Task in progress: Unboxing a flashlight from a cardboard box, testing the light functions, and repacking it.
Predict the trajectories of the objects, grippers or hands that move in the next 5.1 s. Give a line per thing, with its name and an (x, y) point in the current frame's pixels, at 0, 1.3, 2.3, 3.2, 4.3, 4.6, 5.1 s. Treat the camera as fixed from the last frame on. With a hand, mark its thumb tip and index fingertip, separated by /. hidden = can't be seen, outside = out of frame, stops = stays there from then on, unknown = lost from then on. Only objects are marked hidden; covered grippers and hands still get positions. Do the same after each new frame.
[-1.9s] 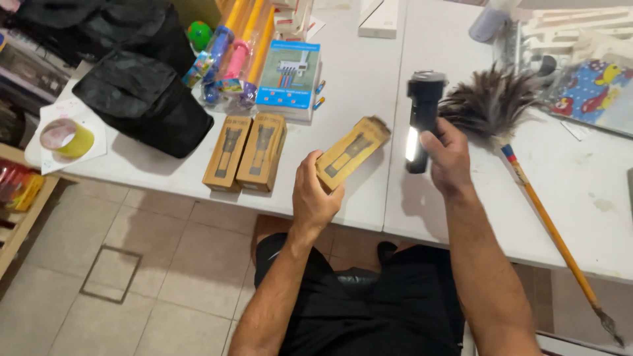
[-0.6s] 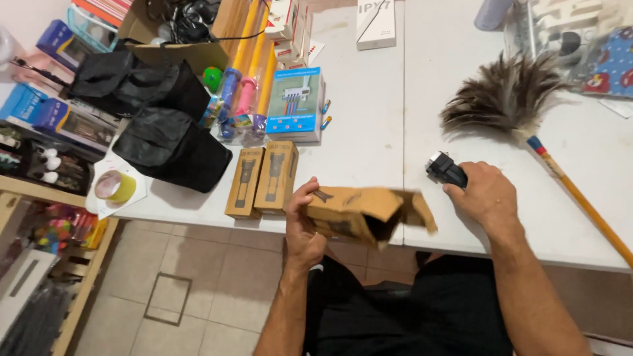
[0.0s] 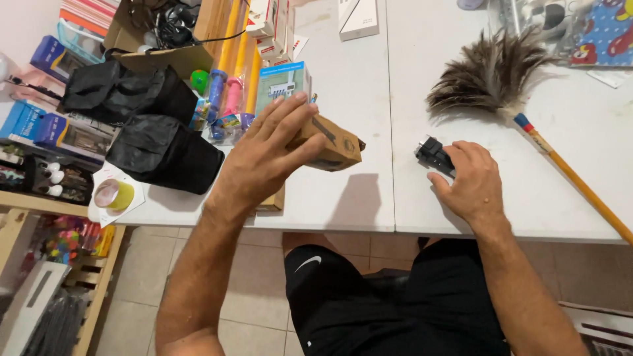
black flashlight: (445, 164) (456, 159) (406, 174) (368, 185) (372, 192) stops
brown cardboard flashlight box: (326, 143) (322, 165) stops
short white USB cable: hidden (358, 181) (347, 183) (341, 182) (351, 190) stops
left hand: (309, 136)/(327, 134) (368, 194)/(353, 173) (332, 187)/(339, 178) (338, 188)/(337, 185) (353, 194)/(344, 194) (357, 196)/(351, 199) (358, 197)/(351, 191)
right hand: (431, 175)/(446, 149) (452, 169)/(470, 147) (410, 176)/(401, 170) (359, 195)/(373, 176) (361, 208)/(384, 185) (364, 202)/(387, 183) (363, 198)/(387, 182)

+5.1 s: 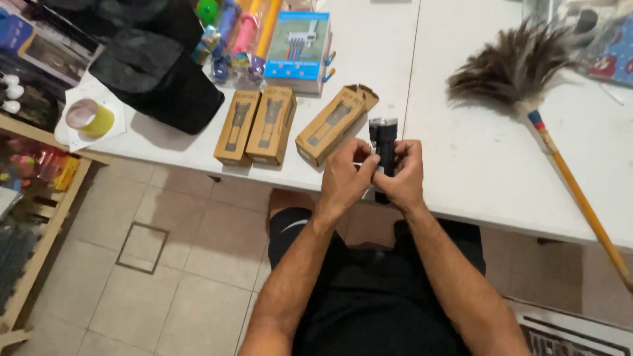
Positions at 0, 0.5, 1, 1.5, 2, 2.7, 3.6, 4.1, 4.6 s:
black flashlight: (384, 158) (387, 158) (384, 149) (403, 149) (456, 115) (453, 128) (430, 151) (434, 139) (432, 143)
brown cardboard flashlight box: (333, 125) (333, 125) (333, 125) (333, 125) (350, 123) (363, 138) (368, 157) (377, 154) (378, 149)
short white USB cable: (373, 151) (376, 149) (378, 146) (416, 131) (456, 115) (453, 131) (436, 162) (431, 149) (432, 157)
left hand: (376, 158)/(368, 152) (374, 151)/(370, 151) (383, 161)/(374, 148) (399, 157)/(396, 149) (335, 149)/(328, 131) (337, 156)/(346, 117) (349, 180)/(360, 136) (352, 178)/(362, 129) (357, 170)/(356, 128)
right hand: (373, 164)/(402, 152) (376, 166)/(404, 161) (413, 153)/(419, 141) (395, 145)/(404, 133) (482, 105)/(493, 99) (473, 121)/(487, 105) (447, 161)/(452, 132) (444, 153)/(452, 122) (446, 160)/(454, 118)

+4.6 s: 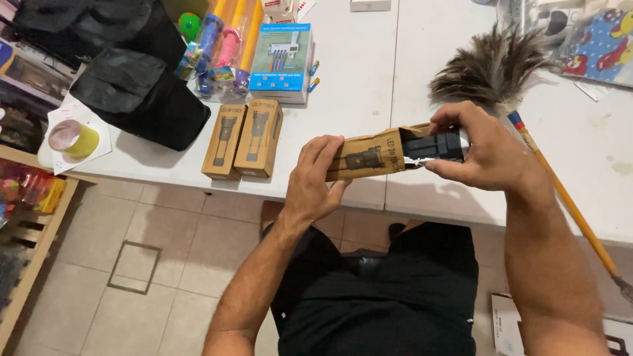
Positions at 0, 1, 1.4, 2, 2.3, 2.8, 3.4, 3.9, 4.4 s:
black flashlight: (417, 148) (410, 128) (400, 128) (394, 121) (388, 140) (399, 139) (396, 149) (392, 146) hidden
brown cardboard flashlight box: (366, 156) (364, 151) (363, 152) (361, 149) (380, 161) (387, 163) (388, 165) (389, 158) (387, 150)
short white USB cable: (418, 162) (413, 142) hidden hidden hidden hidden hidden hidden hidden
left hand: (345, 179)/(342, 138) (351, 183)/(345, 137) (351, 182)/(345, 139) (352, 180)/(342, 136) (378, 186)/(363, 135) (374, 128)/(375, 130) (377, 139)/(377, 140) (392, 157)/(387, 134) (391, 155)/(391, 140)
right hand: (431, 165)/(436, 123) (436, 138)/(436, 94) (424, 140)/(429, 119) (404, 180)/(412, 115) (386, 159)/(395, 129) (387, 168)/(409, 134) (388, 165)/(403, 147) (395, 156)/(406, 133) (390, 154)/(396, 132)

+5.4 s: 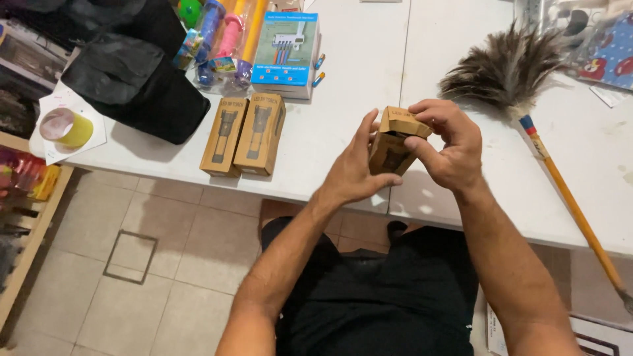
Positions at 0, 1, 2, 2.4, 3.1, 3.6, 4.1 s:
black flashlight: hidden (412, 156) (404, 162) (413, 159) hidden hidden (385, 158)
brown cardboard flashlight box: (395, 146) (387, 152) (378, 146) (383, 130) (417, 139) (381, 133) (346, 160)
left hand: (403, 182)/(375, 108) (352, 179)/(380, 134) (354, 146)/(380, 122) (426, 113)/(466, 45) (418, 136)/(415, 107) (361, 136)/(342, 100) (318, 151)/(323, 137)
right hand: (405, 137)/(420, 117) (435, 164)/(451, 117) (382, 173)/(391, 136) (398, 169)/(404, 142) (419, 166)/(431, 144) (431, 173)/(427, 140) (416, 196)/(408, 195)

